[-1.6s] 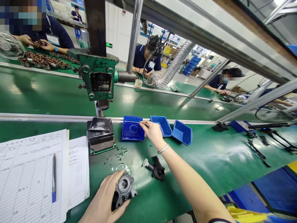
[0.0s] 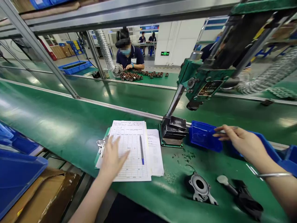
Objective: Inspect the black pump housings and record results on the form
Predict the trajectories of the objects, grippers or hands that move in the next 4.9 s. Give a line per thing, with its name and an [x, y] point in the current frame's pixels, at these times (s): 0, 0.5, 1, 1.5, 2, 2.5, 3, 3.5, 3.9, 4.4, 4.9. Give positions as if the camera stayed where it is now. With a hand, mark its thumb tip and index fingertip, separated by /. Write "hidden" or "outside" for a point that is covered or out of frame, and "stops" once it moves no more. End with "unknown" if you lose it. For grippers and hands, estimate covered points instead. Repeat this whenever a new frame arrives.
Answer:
thin metal rod: [225, 130] [162, 160] [143, 158] [128, 156] [156, 166] [152, 160] [154, 162] [156, 165] [156, 169] [164, 158] [166, 158]
stack of inspection forms: [129, 151] [126, 151] [131, 153] [129, 155] [93, 134] [93, 130] [91, 128] [88, 123] stops
clipboard with printed pages: [155, 153] [153, 152] [153, 153] [153, 153] [130, 150] stops
gray pen with blue end: [142, 149] [142, 149] [120, 148] [113, 153] [77, 125] [74, 132] [83, 136] [99, 131] [112, 139] [129, 150] [122, 151]
clear pen with black grip: hidden hidden hidden hidden [125, 142] [125, 142] [123, 138] [151, 155] [157, 160] [165, 164] [167, 163]
blue pen cap: hidden hidden hidden hidden [124, 153] [124, 153] [135, 160] [148, 168] [160, 176] hidden hidden
left hand: [129, 151]/[121, 137] [115, 138]/[107, 127] [118, 141]/[120, 141] [119, 142]/[119, 146] [83, 125]/[81, 126] [83, 126]/[83, 125] [96, 129]/[94, 126] [99, 128]/[100, 122] [129, 157]/[130, 145] [134, 172]/[137, 153] [126, 158]/[127, 158]
right hand: [223, 127]/[216, 130] [160, 158]/[162, 156] [123, 157]/[125, 157] [129, 156]/[131, 159] [156, 168]/[157, 164] [152, 160]/[155, 161] [128, 149]/[126, 150] [153, 167]/[151, 166] [160, 171]/[159, 169] [166, 174]/[165, 173] [167, 173]/[165, 173]

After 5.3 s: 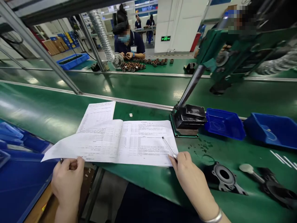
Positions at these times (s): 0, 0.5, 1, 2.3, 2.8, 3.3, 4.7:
clipboard with printed pages: [142, 143] [144, 143] [146, 144] [145, 148] stops
gray pen with blue end: [62, 161] [93, 154] [121, 147] [96, 153] [133, 141] [140, 143] [148, 140]
clear pen with black grip: [170, 149] [171, 151] [170, 155] [172, 161] [171, 156] [161, 147] [169, 153]
blue pen cap: hidden [177, 161] hidden [182, 168] hidden hidden [182, 161]
left hand: [79, 157]/[78, 163] [104, 163]/[100, 165] [124, 141]/[132, 129] [116, 142]/[109, 132] [129, 150]/[137, 136] [136, 149]/[135, 135] unknown
right hand: [172, 157]/[180, 163] [173, 157]/[177, 162] [174, 160]/[175, 165] [177, 165]/[183, 169] [186, 165]/[178, 166] [158, 153]/[161, 149] [147, 154]/[145, 152]

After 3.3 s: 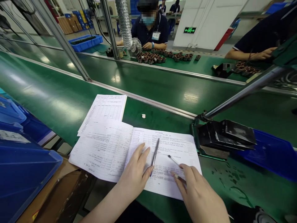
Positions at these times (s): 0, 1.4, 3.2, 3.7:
stack of inspection forms: [105, 113] hidden [106, 141] [170, 194]
gray pen with blue end: [155, 156] [163, 151] [179, 168] hidden
clear pen with black grip: [179, 165] [190, 177] hidden hidden
right hand: [177, 174]/[180, 169] [160, 170]/[158, 167] [197, 166]/[196, 164] [198, 181]/[188, 173]

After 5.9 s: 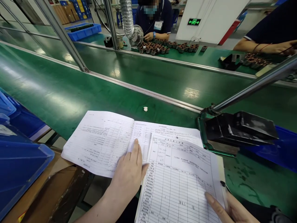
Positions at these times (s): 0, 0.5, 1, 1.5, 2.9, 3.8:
stack of inspection forms: hidden [179, 189] [179, 195] [177, 193] hidden [178, 191]
left hand: [145, 161]/[140, 144] [146, 163]/[140, 146] [137, 162]/[153, 152] [137, 163]/[153, 152] [135, 163]/[152, 150] [134, 163]/[153, 152]

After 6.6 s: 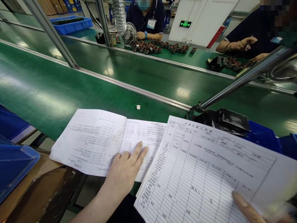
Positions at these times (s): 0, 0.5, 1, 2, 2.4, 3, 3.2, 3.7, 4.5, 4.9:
stack of inspection forms: hidden hidden [209, 161] [100, 114] stops
clear pen with black grip: hidden hidden hidden [165, 149] [143, 150] [159, 173] [158, 178] [245, 173] [156, 158] [157, 156]
blue pen cap: hidden hidden hidden [168, 159] [148, 166] [141, 174] [139, 176] [141, 178] stops
left hand: [127, 164]/[145, 149] [125, 164]/[144, 148] [134, 159]/[139, 153] [143, 166]/[140, 149] [143, 166]/[140, 150] [141, 169]/[142, 149] [139, 169]/[143, 149] [134, 167]/[144, 149] [137, 167]/[144, 149] [137, 168]/[143, 149]

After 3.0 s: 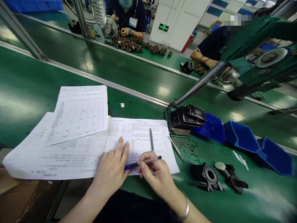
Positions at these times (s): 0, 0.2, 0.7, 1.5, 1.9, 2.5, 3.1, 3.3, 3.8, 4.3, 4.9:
clear pen with black grip: [144, 162] [143, 167] [201, 149] [141, 151] [142, 149] [155, 153] [158, 153] [166, 145] [141, 141] [139, 139] [157, 160]
blue pen cap: [128, 167] [127, 169] [128, 171] [129, 172] [129, 172] [128, 173] [127, 173] [130, 171] [130, 172] [130, 171] [129, 165]
left hand: [128, 162]/[128, 144] [126, 163]/[129, 144] [122, 162]/[130, 144] [124, 162]/[129, 144] [124, 163]/[129, 145] [123, 163]/[131, 145] [123, 162]/[131, 144] [124, 162]/[130, 143] [124, 162]/[127, 146] [125, 161]/[127, 147] [126, 157]/[126, 160]
right hand: [142, 162]/[140, 165] [135, 169]/[131, 170] [188, 145]/[182, 150] [142, 155]/[136, 155] [140, 154]/[135, 149] [150, 155]/[149, 152] [154, 155]/[154, 153] [160, 142]/[155, 132] [127, 134]/[132, 138] [127, 133]/[131, 137] [141, 159]/[149, 164]

